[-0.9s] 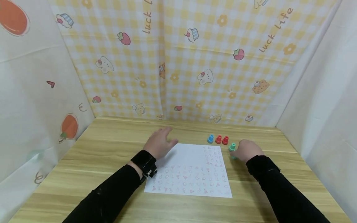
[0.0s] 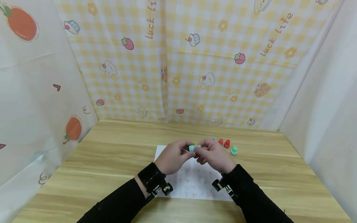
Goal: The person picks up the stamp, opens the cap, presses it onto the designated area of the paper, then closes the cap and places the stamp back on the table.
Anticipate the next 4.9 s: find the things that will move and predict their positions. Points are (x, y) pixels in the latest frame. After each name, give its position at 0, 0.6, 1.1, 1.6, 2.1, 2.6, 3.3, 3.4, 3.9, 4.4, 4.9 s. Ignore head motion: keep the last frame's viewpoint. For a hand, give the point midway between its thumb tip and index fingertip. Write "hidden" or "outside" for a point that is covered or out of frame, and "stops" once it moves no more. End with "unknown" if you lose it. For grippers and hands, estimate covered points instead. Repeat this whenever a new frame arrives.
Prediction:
mint green stamp: (194, 148) (190, 156) (190, 156) (194, 153) (202, 147) (201, 144) (203, 147) stops
mint green stamp cap: (190, 148) (188, 156) (186, 156) stops
left hand: (194, 152) (190, 160) (189, 160) (187, 159) stops
right hand: (195, 151) (189, 158) (189, 158) (193, 154) (200, 146) (197, 143) (199, 146) (199, 146) stops

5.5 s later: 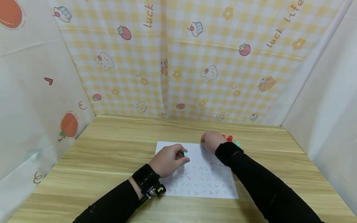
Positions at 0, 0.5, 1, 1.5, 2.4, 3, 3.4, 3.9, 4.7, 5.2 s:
mint green stamp: hidden hidden hidden (203, 145) (198, 144) (191, 149) (189, 151) (189, 150) (190, 148) (190, 146)
mint green stamp cap: (185, 154) (185, 155) (185, 153) (184, 152) (183, 148) (184, 149) (185, 150) (186, 150) (186, 148) (186, 146)
left hand: (186, 158) (186, 157) (186, 156) (185, 154) (185, 150) (186, 151) stops
right hand: (200, 146) (201, 146) (200, 146) (200, 144) (198, 146) (191, 151) (189, 152) (189, 152) (191, 150) (191, 148)

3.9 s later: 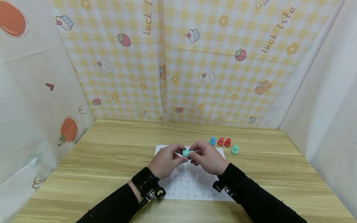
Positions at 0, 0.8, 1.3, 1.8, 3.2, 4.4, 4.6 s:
mint green stamp: (188, 153) (189, 151) (188, 149) (188, 148) (192, 137) (188, 140) (188, 140)
left hand: (186, 155) (187, 155) (187, 153) (186, 153) (176, 147) stops
right hand: (188, 155) (189, 152) (189, 150) (188, 150) (190, 135) (185, 138) (185, 139)

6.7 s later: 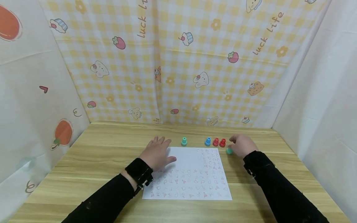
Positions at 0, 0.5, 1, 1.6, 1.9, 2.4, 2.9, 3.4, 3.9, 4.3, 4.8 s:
mint green stamp: (229, 151) (229, 150) (228, 149) (218, 146) (210, 147) (201, 149) (195, 151) (191, 151) stops
right hand: (229, 144) (229, 147) (227, 148) (216, 146) (209, 146) (201, 149) (195, 150) (191, 151) (190, 151) (190, 152) (186, 152)

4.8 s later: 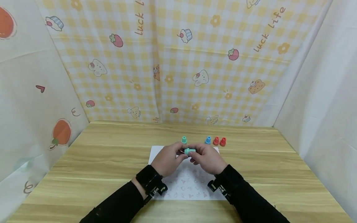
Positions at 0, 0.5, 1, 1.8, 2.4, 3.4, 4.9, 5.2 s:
mint green stamp: (190, 151) (189, 151) (190, 152) (189, 153) (189, 152) (194, 148) (199, 147) (199, 149)
mint green stamp cap: (186, 151) (186, 151) (186, 152) (185, 153) (185, 153) (180, 148) (177, 147) (177, 148)
left hand: (186, 153) (186, 155) (186, 155) (186, 156) (186, 156) (181, 151) (177, 150) (177, 150)
right hand: (185, 151) (185, 152) (186, 153) (185, 154) (185, 153) (193, 148) (197, 147) (197, 150)

